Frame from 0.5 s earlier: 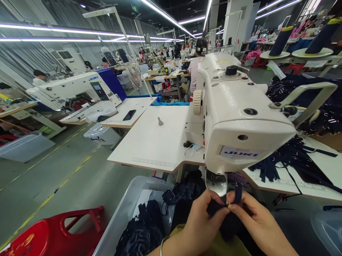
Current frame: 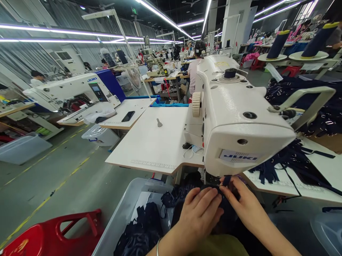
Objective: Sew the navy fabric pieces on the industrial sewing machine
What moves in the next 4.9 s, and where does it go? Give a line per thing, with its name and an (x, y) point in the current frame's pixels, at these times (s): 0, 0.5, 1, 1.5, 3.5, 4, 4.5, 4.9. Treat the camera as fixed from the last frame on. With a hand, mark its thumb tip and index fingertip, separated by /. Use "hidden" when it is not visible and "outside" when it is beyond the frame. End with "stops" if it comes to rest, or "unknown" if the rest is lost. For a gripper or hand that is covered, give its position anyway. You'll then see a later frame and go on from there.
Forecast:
navy fabric garment piece: (224, 210) (225, 207) (229, 202) (214, 188) (209, 194) (187, 198) (226, 212) (226, 216)
left hand: (218, 208)/(222, 198) (218, 208)/(225, 194) (218, 202)/(225, 192) (224, 201)/(222, 183) (221, 195)/(221, 183) (161, 198)/(168, 193) (218, 219)/(218, 215) (221, 220)/(218, 217)
right hand: (223, 187)/(220, 183) (223, 181)/(221, 170) (225, 171)/(223, 172) (222, 166)/(216, 164) (217, 193)/(214, 189) unknown

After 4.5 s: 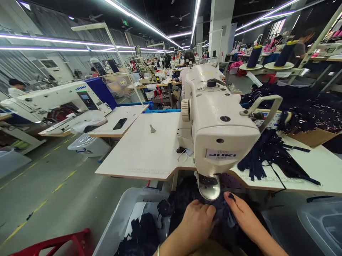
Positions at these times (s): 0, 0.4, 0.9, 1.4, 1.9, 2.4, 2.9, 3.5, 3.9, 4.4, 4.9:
navy fabric garment piece: (220, 212) (221, 216) (219, 216) (208, 206) (220, 202) (221, 203) (222, 201) (222, 201) (221, 201) (219, 199) (222, 203)
left hand: (213, 220)/(213, 216) (216, 221)/(213, 218) (223, 233)/(215, 211) (199, 189)/(202, 185) (208, 197)/(215, 188) (206, 191)/(210, 181) (208, 191)/(210, 180) (206, 191)/(208, 180) (206, 190)/(209, 180) (213, 201)/(211, 182) (217, 206)/(215, 187)
right hand: (225, 194)/(226, 208) (221, 192)/(220, 199) (220, 199)/(216, 200) (215, 186)/(213, 185) (217, 174)/(217, 176) (217, 171)/(214, 173) (217, 170)/(213, 166) (217, 172)/(211, 167) (216, 171)/(211, 167) (218, 172)/(217, 177) (218, 174)/(222, 180)

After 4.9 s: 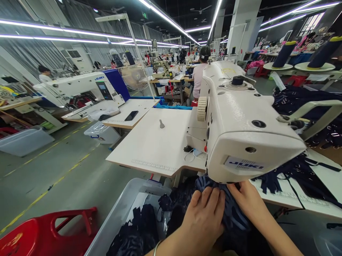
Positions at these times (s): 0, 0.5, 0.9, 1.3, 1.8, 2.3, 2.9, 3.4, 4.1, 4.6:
navy fabric garment piece: (230, 212) (230, 210) (230, 210) (230, 209) (228, 204) (228, 207) (229, 224) (217, 213) (217, 209) (217, 218)
navy strap with slider: hidden hidden hidden hidden hidden hidden hidden (280, 176) (256, 185) (254, 185)
left hand: (225, 214)/(224, 193) (222, 208)/(222, 190) (222, 209)/(222, 190) (222, 207)/(222, 189) (215, 202)/(218, 187) (217, 202)/(222, 188) (222, 212)/(223, 215) (221, 198)/(223, 194) (222, 205)/(227, 201) (217, 204)/(222, 198)
right hand: (228, 180)/(231, 186) (227, 178)/(225, 180) (226, 178)/(225, 183) (228, 178)/(223, 175) (229, 171)/(224, 174) (232, 191)/(233, 202) (247, 218)/(240, 218) (279, 185)/(282, 188) (244, 183)/(233, 185) (232, 190)/(232, 194)

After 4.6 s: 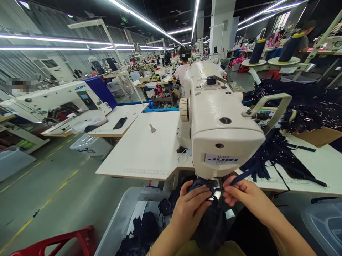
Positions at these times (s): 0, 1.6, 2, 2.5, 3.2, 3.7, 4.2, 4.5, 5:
navy fabric garment piece: (209, 215) (216, 209) (217, 205) (218, 206) (220, 208) (217, 207) (217, 206) (218, 207) (220, 204)
navy strap with slider: (242, 176) (220, 179) hidden hidden hidden hidden hidden hidden hidden
left hand: (209, 201)/(213, 195) (216, 203)/(219, 195) (217, 200)/(216, 188) (217, 196)/(214, 183) (217, 197)/(215, 183) (212, 196)/(211, 183) (218, 205)/(214, 187) (218, 202)/(215, 185) (220, 201)/(215, 182)
right hand: (222, 185)/(224, 188) (219, 175)/(222, 186) (216, 172)/(211, 170) (211, 169)/(210, 169) (213, 167)/(213, 169) unknown

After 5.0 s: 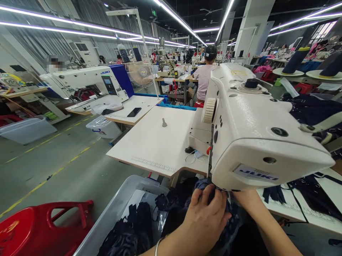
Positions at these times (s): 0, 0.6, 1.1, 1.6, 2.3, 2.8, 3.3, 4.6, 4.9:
navy fabric garment piece: (228, 216) (228, 215) (227, 221) (234, 243) (228, 217) (229, 219) (229, 218) (197, 199) (190, 194)
left hand: (229, 213)/(227, 192) (228, 214)/(223, 193) (228, 214)/(227, 194) (229, 244)/(221, 252) (223, 218)/(232, 204) (226, 209)/(226, 195) (225, 208)/(225, 194) (173, 193)/(185, 175) (203, 206)/(214, 194)
right hand: (225, 174)/(220, 176) (224, 176)/(219, 177) (231, 215)/(226, 204) (240, 227)/(229, 227) (229, 187)/(227, 189) (229, 185)/(228, 184) (229, 185)/(227, 186) (234, 195)/(233, 191) (229, 193)/(229, 195)

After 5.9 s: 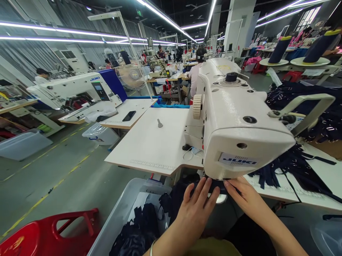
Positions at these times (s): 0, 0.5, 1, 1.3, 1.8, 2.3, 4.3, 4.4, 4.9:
navy fabric garment piece: (191, 192) (190, 194) (190, 193) (190, 193) (190, 192) (191, 193) (281, 222) (267, 211) (238, 208)
right hand: (225, 183)/(217, 181) (225, 182)/(222, 188) (224, 182)/(222, 188) (224, 181)/(223, 189) (224, 181)/(223, 188) (224, 182)/(224, 190) outside/(324, 200) outside/(339, 199) (339, 191)/(327, 190)

